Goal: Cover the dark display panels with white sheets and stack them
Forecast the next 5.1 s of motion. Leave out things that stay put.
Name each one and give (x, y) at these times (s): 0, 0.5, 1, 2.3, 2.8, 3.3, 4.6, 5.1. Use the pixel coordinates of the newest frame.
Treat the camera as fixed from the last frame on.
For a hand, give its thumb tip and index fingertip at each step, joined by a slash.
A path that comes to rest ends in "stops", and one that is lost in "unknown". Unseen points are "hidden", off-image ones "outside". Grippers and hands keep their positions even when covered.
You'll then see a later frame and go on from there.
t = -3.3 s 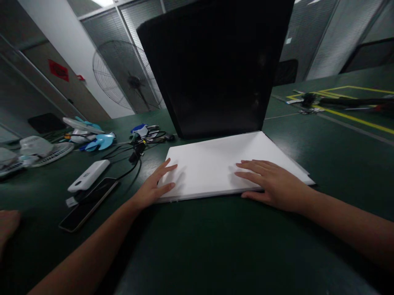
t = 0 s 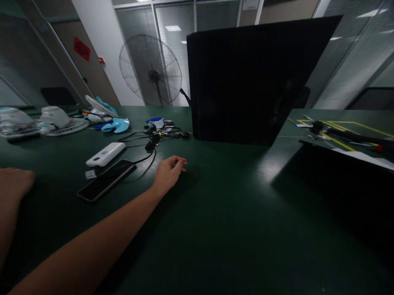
thin translucent white sheet: (366, 158) (366, 158) (366, 158) (363, 162) (323, 172) (278, 177) (241, 168) (241, 168)
left hand: (184, 160)/(186, 162) (182, 160)/(184, 160) (172, 157)/(190, 160) unknown

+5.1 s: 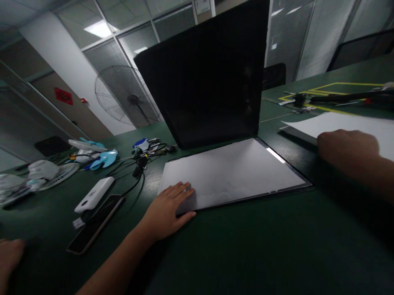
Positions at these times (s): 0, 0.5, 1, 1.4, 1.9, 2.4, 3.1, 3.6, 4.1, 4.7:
opaque white sheet: (351, 131) (300, 156) (253, 179) (221, 169) (223, 174) (224, 174) (224, 174) (224, 174) hidden hidden
thin translucent white sheet: hidden (333, 137) (333, 137) (333, 137) (333, 137) (333, 137) (305, 172) (230, 174) (229, 177) (226, 174)
left hand: (192, 214)/(194, 190) (192, 211)/(190, 184) (178, 200)/(189, 196) (177, 200)/(181, 193) (193, 214)/(200, 198) (194, 214)/(200, 192) (195, 214)/(194, 182) (173, 200)/(178, 194) (160, 179)/(166, 179) (174, 189)/(172, 176)

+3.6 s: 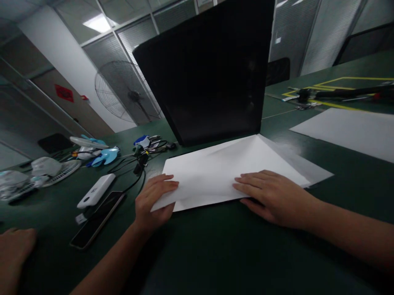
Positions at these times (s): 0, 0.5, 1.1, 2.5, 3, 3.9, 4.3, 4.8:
thin translucent white sheet: (233, 170) (231, 174) (227, 171) (224, 172) hidden hidden hidden hidden
thin translucent white sheet: (351, 131) (351, 131) (351, 131) (321, 151) (241, 176) (229, 173) (227, 171) (229, 170)
left hand: (173, 197)/(179, 191) (160, 176)/(166, 176) (175, 186)/(172, 173) (176, 185)/(175, 177) (179, 186)/(177, 177) (174, 184)/(173, 175) (177, 186)/(173, 175) (177, 188)/(175, 177)
right hand: (246, 201)/(232, 189) (248, 201)/(234, 182) (267, 160)/(280, 153) (273, 160)/(276, 163) (250, 223)/(220, 209) (248, 203)/(233, 190) (247, 200)/(230, 187) (251, 203)/(235, 181)

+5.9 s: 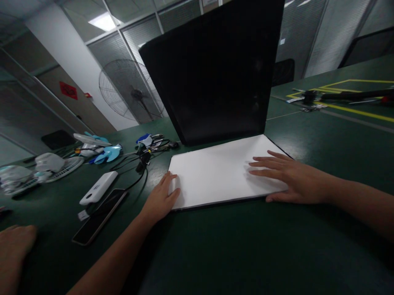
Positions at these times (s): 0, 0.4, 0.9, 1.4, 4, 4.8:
thin translucent white sheet: (230, 170) (229, 170) (228, 164) (230, 165) (364, 134) (355, 129)
left hand: (178, 188)/(176, 177) (178, 188)/(176, 177) (195, 204)/(196, 190) (189, 200)/(192, 203) (150, 173)/(160, 172) (196, 217)/(197, 181)
right hand: (270, 199)/(248, 173) (271, 197)/(261, 196) (278, 195)/(264, 197) (259, 190)/(246, 186) unknown

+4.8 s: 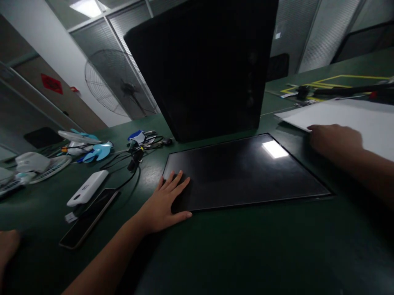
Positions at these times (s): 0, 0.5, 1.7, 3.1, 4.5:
opaque white sheet: hidden hidden hidden (354, 131) (311, 159)
thin translucent white sheet: hidden hidden (352, 122) (239, 172) (215, 177)
thin translucent white sheet: (348, 125) hidden (229, 169) hidden hidden
left hand: (191, 215)/(191, 179) (191, 212)/(188, 178) (162, 184)/(169, 186) (176, 185)/(169, 172) (176, 185)/(176, 174)

